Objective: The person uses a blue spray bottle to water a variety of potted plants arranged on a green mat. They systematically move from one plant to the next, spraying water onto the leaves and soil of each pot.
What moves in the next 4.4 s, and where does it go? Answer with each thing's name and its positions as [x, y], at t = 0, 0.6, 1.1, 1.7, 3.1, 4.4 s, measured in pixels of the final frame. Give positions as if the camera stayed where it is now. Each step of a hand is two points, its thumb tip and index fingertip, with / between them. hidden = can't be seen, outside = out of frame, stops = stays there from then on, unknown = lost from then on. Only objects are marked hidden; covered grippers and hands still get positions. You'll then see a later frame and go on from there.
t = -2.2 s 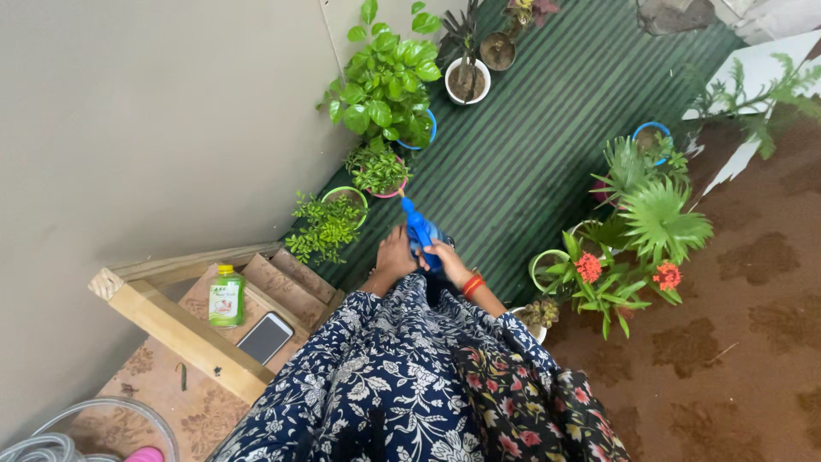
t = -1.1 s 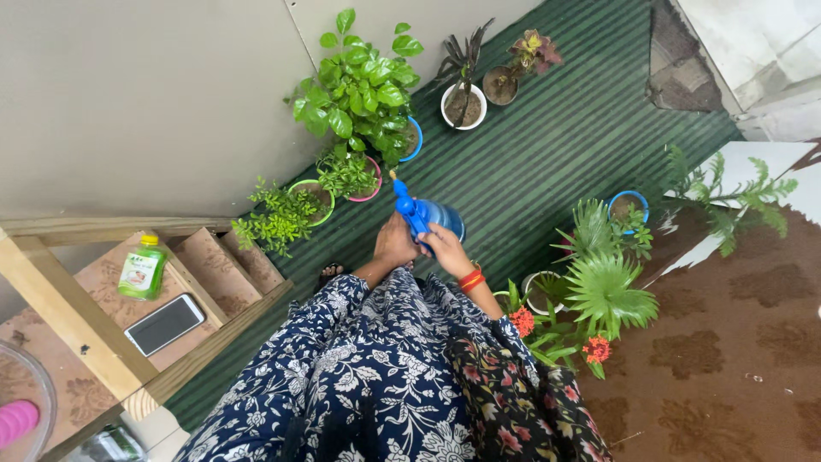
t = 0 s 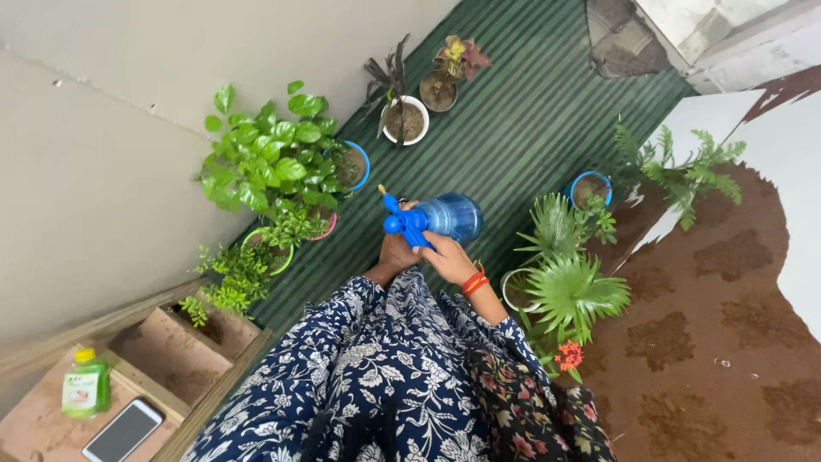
blue spray bottle: [436, 219] [472, 178] [479, 146] [514, 82] [590, 77] [562, 26]
left hand: [430, 241]/[419, 207] [465, 206]/[456, 178] [478, 178]/[462, 148] [518, 110]/[499, 88] [603, 97]/[559, 70] [572, 43]/[558, 30]
right hand: [416, 249]/[421, 247] [459, 173]/[463, 189] [472, 144]/[472, 160] [515, 87]/[514, 101] [606, 39]/[597, 64] [555, 2]/[557, 24]

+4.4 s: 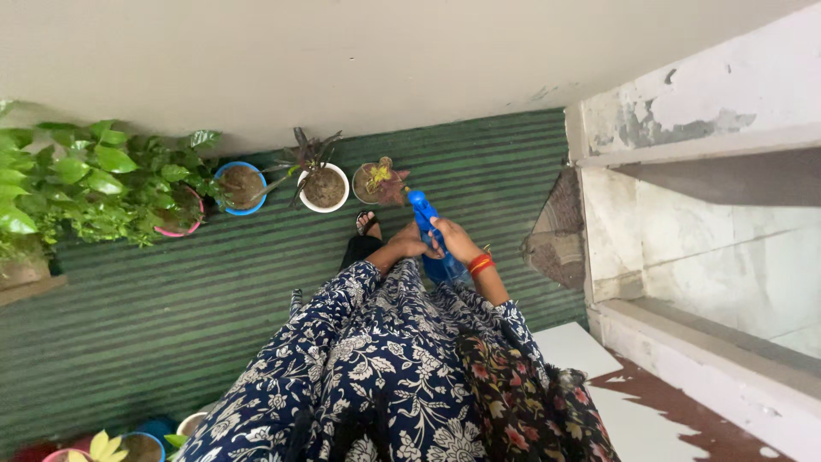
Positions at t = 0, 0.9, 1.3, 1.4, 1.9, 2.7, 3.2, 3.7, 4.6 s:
blue spray bottle: [435, 239] [431, 191] [423, 209] [416, 229] [384, 326] [376, 399] [386, 387] [436, 386] [489, 386]
left hand: [436, 257]/[436, 237] [449, 202]/[433, 187] [447, 214]/[395, 214] [441, 229]/[390, 240] [405, 309]/[376, 336] [384, 369]/[375, 383] [394, 366]/[384, 387] [428, 360]/[424, 371] [478, 362]/[477, 393]
right hand: [435, 219]/[431, 234] [419, 179]/[433, 190] [428, 190]/[434, 204] [419, 211]/[426, 222] [394, 329]/[403, 320] [399, 422]/[393, 403] [401, 396]/[399, 386] [469, 399]/[463, 390] [492, 415]/[493, 392]

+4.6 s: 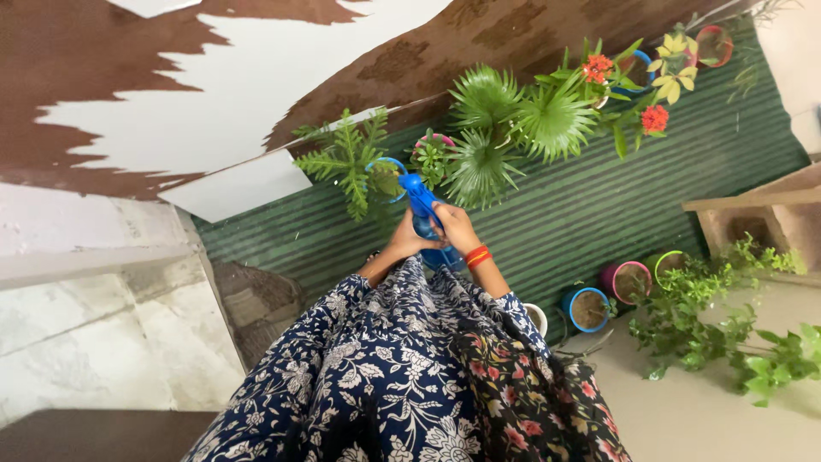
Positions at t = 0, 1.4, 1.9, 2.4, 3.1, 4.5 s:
blue spray bottle: [430, 223] [432, 232] [453, 230] [489, 214] [559, 181] [546, 223]
left hand: [443, 245]/[425, 201] [438, 238]/[428, 203] [456, 238]/[458, 203] [493, 221]/[492, 192] [559, 191]/[556, 169] [543, 227]/[543, 208]
right hand: [436, 202]/[434, 224] [438, 211]/[433, 230] [469, 213]/[458, 230] [513, 194]/[500, 211] [590, 162]/[577, 179] [572, 201]/[558, 218]

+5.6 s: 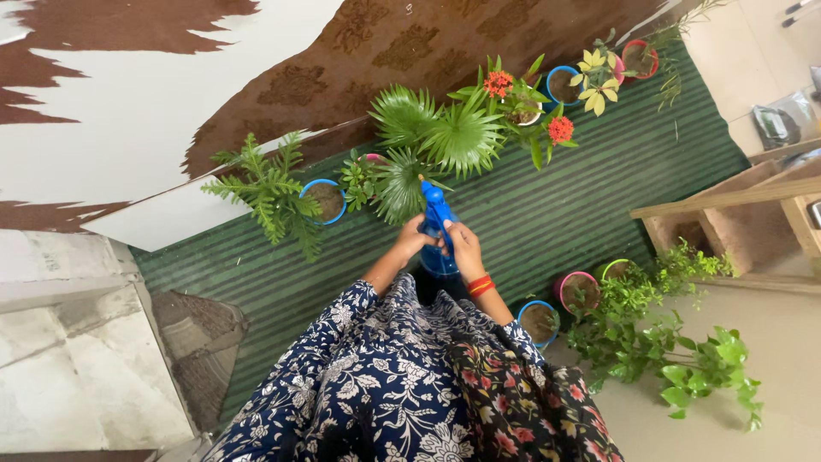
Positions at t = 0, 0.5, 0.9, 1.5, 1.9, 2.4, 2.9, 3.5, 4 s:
blue spray bottle: [437, 235] [469, 199] [516, 178] [515, 173] [510, 174] [542, 166] [537, 176] [601, 130] [605, 133]
left hand: [437, 242]/[438, 221] [468, 202]/[467, 185] [513, 180]/[512, 167] [512, 177]/[508, 161] [505, 177]/[502, 163] [545, 167]/[544, 150] [535, 177]/[533, 160] [603, 134]/[600, 120] [600, 140]/[593, 126]
right hand: [450, 225]/[441, 236] [486, 179]/[475, 189] [534, 153]/[522, 165] [528, 147]/[520, 161] [518, 148]/[511, 162] [568, 134]/[554, 149] [557, 141]/[545, 160] [625, 94]/[612, 112] [618, 99]/[610, 120]

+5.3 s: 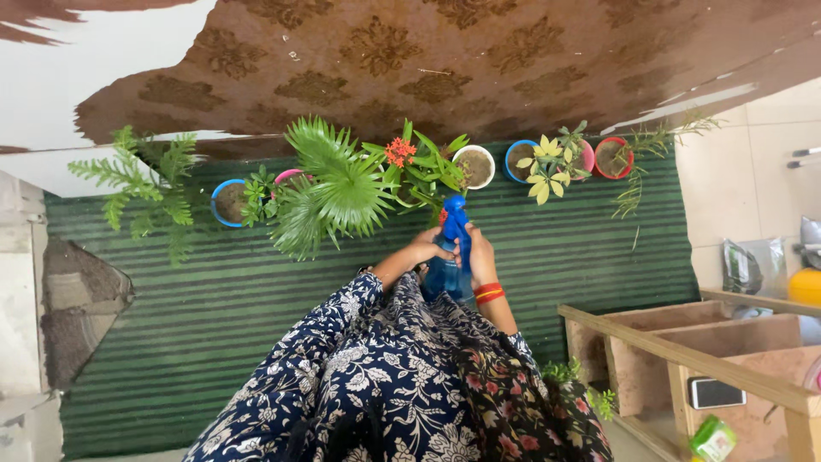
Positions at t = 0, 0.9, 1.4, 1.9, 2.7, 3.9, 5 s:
blue spray bottle: [449, 253] [415, 248] [431, 245] [507, 225] [593, 216] [569, 195] [588, 205]
left hand: [453, 257]/[457, 240] [419, 257]/[421, 229] [433, 254]/[435, 227] [508, 230]/[506, 207] [592, 220]/[599, 202] [565, 202]/[559, 177] [585, 211]/[593, 186]
right hand: [471, 226]/[457, 240] [419, 232]/[415, 246] [440, 224]/[434, 240] [533, 202]/[518, 216] [627, 194]/[608, 204] [585, 169]/[577, 183] [622, 179]/[605, 191]

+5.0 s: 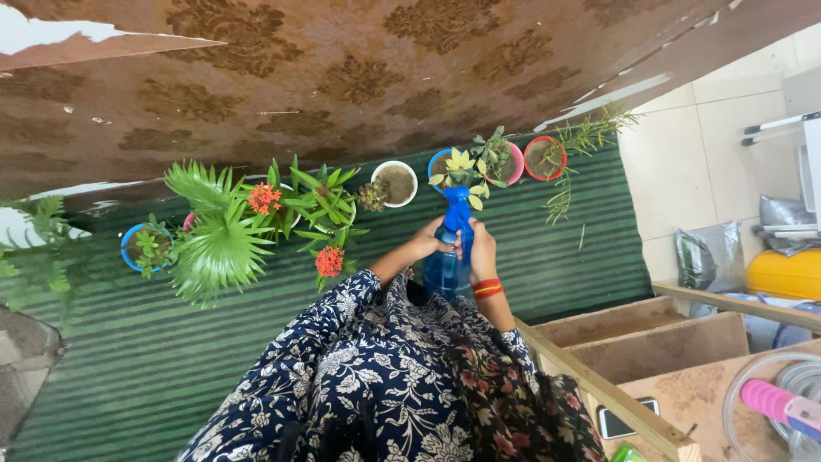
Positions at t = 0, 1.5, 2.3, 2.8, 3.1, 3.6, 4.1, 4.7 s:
blue spray bottle: [450, 245] [555, 234] [506, 229] [460, 232] [439, 246] [412, 266] [375, 276] [377, 279]
left hand: [454, 249]/[462, 220] [558, 231]/[553, 198] [509, 237]/[495, 208] [461, 238]/[435, 210] [444, 245]/[420, 223] [420, 265]/[398, 243] [387, 280]/[363, 258] [387, 281]/[366, 252]
right hand: [474, 219]/[460, 231] [598, 202]/[577, 213] [530, 208]/[519, 220] [451, 224]/[453, 236] [431, 231]/[435, 244] [400, 252]/[411, 265] [363, 265]/[377, 280] [375, 257]/[379, 274]

